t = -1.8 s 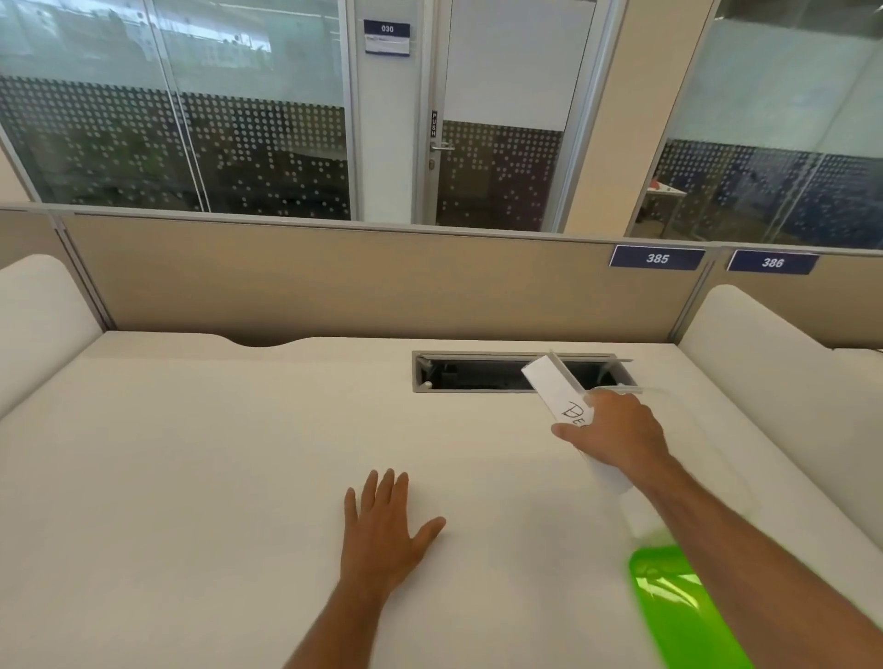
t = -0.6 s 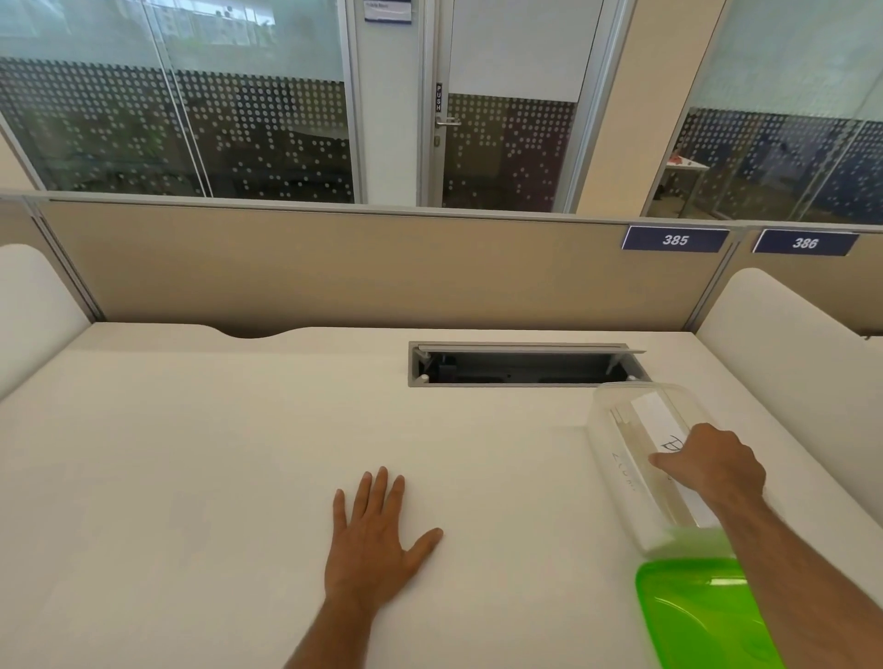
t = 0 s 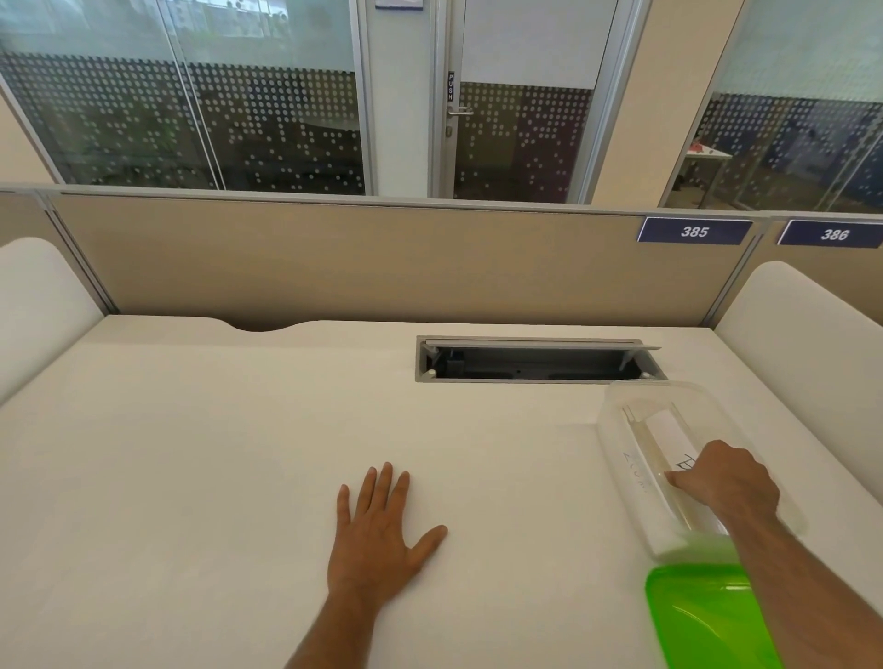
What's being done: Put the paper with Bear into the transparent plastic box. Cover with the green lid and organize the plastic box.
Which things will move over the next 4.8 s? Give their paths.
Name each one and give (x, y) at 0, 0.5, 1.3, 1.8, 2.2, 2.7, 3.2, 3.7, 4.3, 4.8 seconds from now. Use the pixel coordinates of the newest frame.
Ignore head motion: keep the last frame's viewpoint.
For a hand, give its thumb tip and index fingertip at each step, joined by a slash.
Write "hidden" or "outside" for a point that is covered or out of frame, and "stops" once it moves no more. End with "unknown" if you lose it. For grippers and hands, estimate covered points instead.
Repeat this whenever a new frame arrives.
white paper label with handwritten word: (683, 459) (681, 457) (736, 503) stops
green plastic lid: (720, 628) (720, 628) (720, 628) (720, 628) (720, 628) (720, 628) (732, 646) (745, 624) (736, 538) (682, 423)
left hand: (438, 525)/(399, 469) (440, 525)/(400, 470) (482, 540)/(441, 465) (561, 573)/(517, 476) (626, 610)/(578, 505) (662, 606)/(619, 567) (685, 626)/(650, 591) (659, 585)/(653, 569) (641, 493)/(650, 482) (629, 405)/(599, 377)
right hand: (662, 478)/(707, 476) (663, 474)/(704, 478) (625, 468)/(673, 422) (656, 539)/(728, 481) (750, 587)/(835, 541) (798, 617)/(882, 607) (789, 645)/(868, 625) (868, 607)/outside (865, 542)/(863, 519) (827, 465)/(866, 468)

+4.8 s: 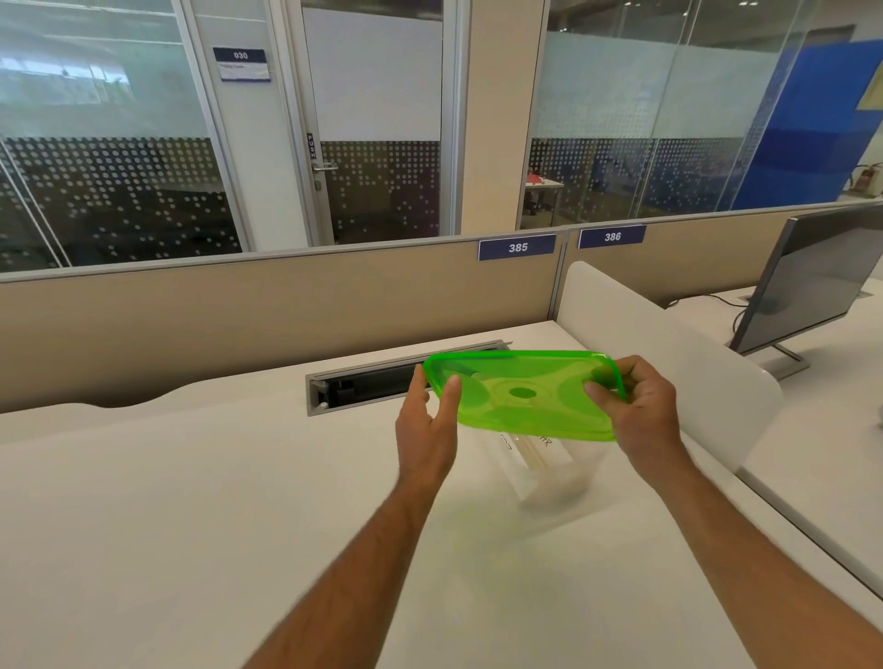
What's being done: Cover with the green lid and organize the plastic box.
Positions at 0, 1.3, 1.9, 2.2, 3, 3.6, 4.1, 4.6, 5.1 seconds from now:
green plastic lid: (524, 393) (518, 401) (520, 365) (508, 376) (538, 413) stops
left hand: (454, 380)/(437, 366) (459, 389)/(471, 400) (492, 398)/(491, 390) (457, 391)/(462, 388) (477, 383)/(477, 397) (483, 384)/(483, 403) (485, 387)/(466, 392) stops
right hand: (584, 389)/(597, 383) (566, 393)/(559, 386) (531, 399)/(528, 389) (586, 372)/(568, 383) (558, 386)/(566, 387) (560, 393)/(568, 396) (558, 397)/(563, 405) (555, 397)/(566, 414) (555, 397)/(567, 413)

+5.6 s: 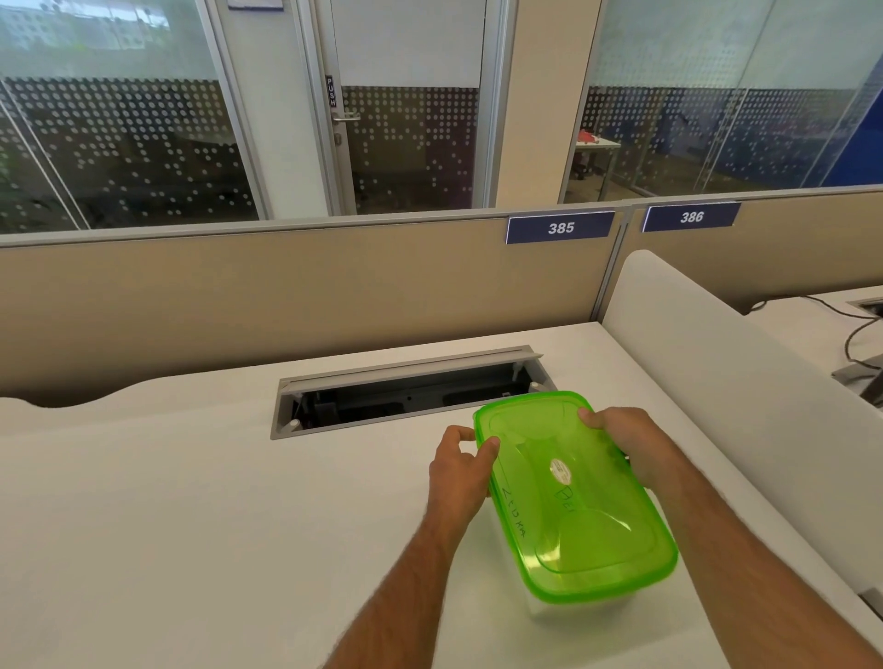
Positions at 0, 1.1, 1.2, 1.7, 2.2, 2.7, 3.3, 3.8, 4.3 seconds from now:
left hand: (492, 438)/(479, 439) (494, 438)/(478, 440) (495, 437)/(478, 440) (490, 402)/(478, 424) (489, 404)/(478, 415) (490, 415)/(475, 434) (536, 534)/(499, 525) (556, 580)/(506, 559) (546, 571)/(503, 555)
right hand: (573, 410)/(588, 427) (557, 387)/(579, 405) (559, 389)/(583, 406) (558, 389)/(578, 410) (559, 391)/(577, 412) (559, 385)/(578, 413) (607, 485)/(631, 507) (635, 538)/(651, 542) (633, 537)/(658, 545)

